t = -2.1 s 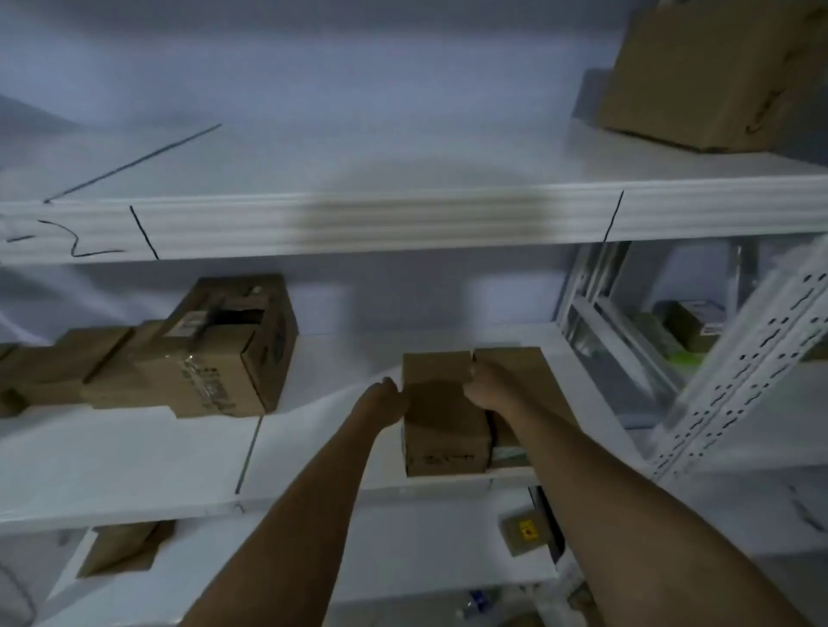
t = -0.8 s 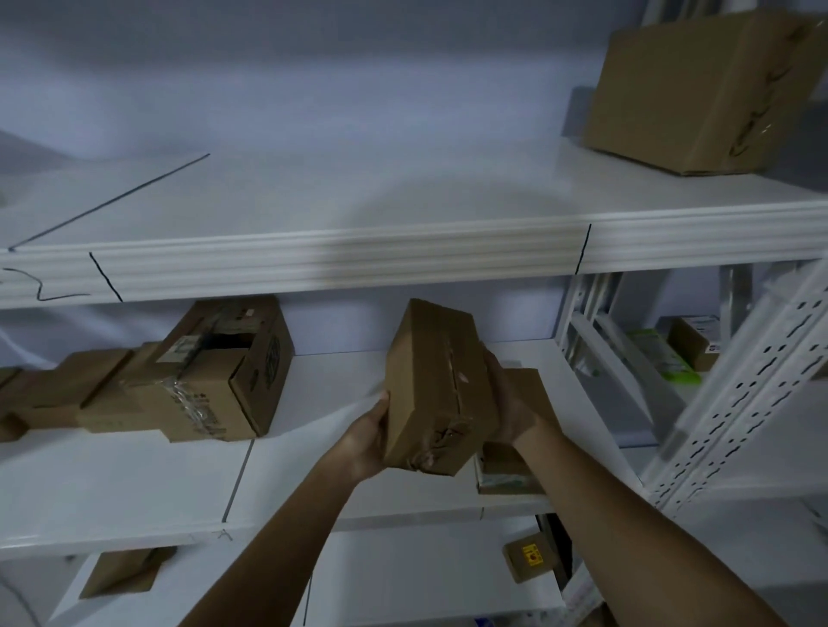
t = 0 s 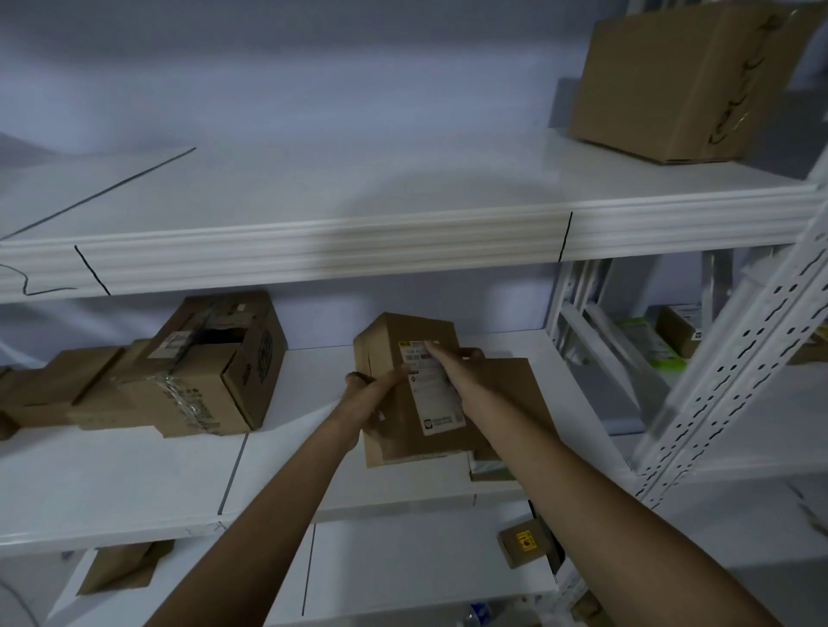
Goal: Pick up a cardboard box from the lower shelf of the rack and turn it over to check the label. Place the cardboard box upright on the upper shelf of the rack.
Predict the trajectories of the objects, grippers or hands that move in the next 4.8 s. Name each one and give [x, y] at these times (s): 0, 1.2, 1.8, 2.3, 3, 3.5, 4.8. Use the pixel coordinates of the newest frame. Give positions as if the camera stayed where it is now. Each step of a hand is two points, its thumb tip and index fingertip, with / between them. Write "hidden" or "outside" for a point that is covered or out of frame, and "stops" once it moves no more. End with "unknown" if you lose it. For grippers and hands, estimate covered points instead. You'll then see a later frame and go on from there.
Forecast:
larger cardboard box with shipping label: [414, 389] [414, 394] [265, 498] outside outside outside outside
left hand: [407, 364]/[378, 374] [382, 383]/[392, 385] [173, 539]/[230, 464] outside outside outside outside
right hand: [422, 340]/[447, 352] [440, 363]/[441, 360] [288, 469]/[315, 419] outside outside outside outside

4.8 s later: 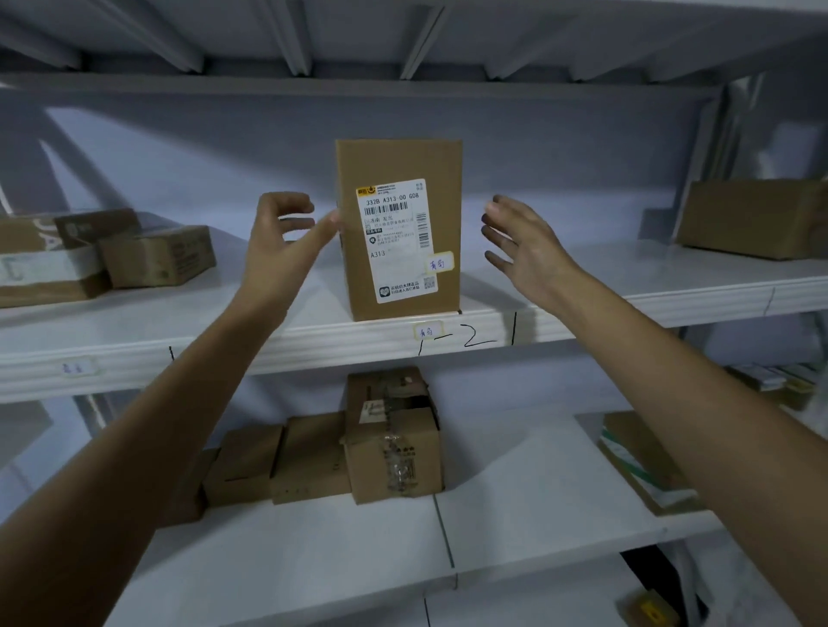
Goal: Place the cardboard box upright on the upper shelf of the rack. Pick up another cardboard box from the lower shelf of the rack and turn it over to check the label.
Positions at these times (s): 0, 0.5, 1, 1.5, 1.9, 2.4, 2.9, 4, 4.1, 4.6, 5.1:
smaller cardboard box with green-white tape: [647, 463] [647, 463] [647, 463] [647, 463] [647, 463] [658, 459] [649, 442] [675, 436] [670, 431] [677, 430] [684, 435]
left hand: [336, 210]/[309, 199] [567, 403]/[565, 405] [665, 477]/[651, 486] [676, 473]/[671, 483] [654, 443]/[624, 459] [659, 449]/[630, 465] [646, 447]/[628, 452] [716, 435]/[664, 428] [718, 431]/[642, 427] [696, 428]/[662, 435] [699, 435]/[668, 440]
right hand: [482, 208]/[486, 203] [622, 323]/[615, 334] [827, 476]/[803, 483] [802, 463]/[787, 468] [742, 435]/[736, 444] [686, 451]/[687, 461] [694, 422]/[681, 436] [695, 412]/[676, 418] [696, 405]/[680, 413] [724, 416]/[696, 415] [729, 419]/[702, 415]

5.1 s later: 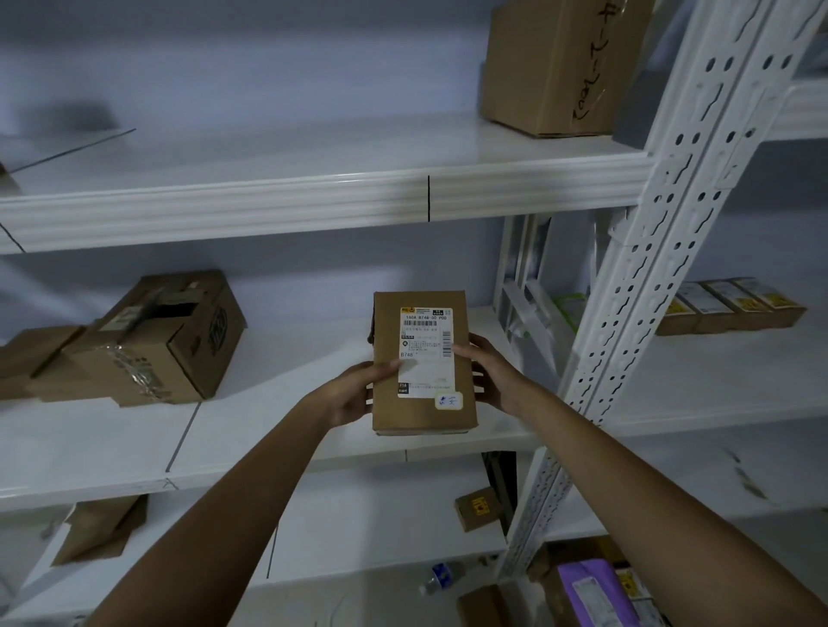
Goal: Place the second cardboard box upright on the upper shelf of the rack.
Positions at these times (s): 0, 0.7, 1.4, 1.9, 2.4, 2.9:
smaller cardboard box with green-white tape: [422, 362] [288, 445] outside outside outside outside
left hand: [401, 365]/[403, 366] [253, 452]/[263, 435] outside outside outside outside
right hand: [449, 348]/[450, 340] [315, 434]/[330, 391] outside outside outside outside

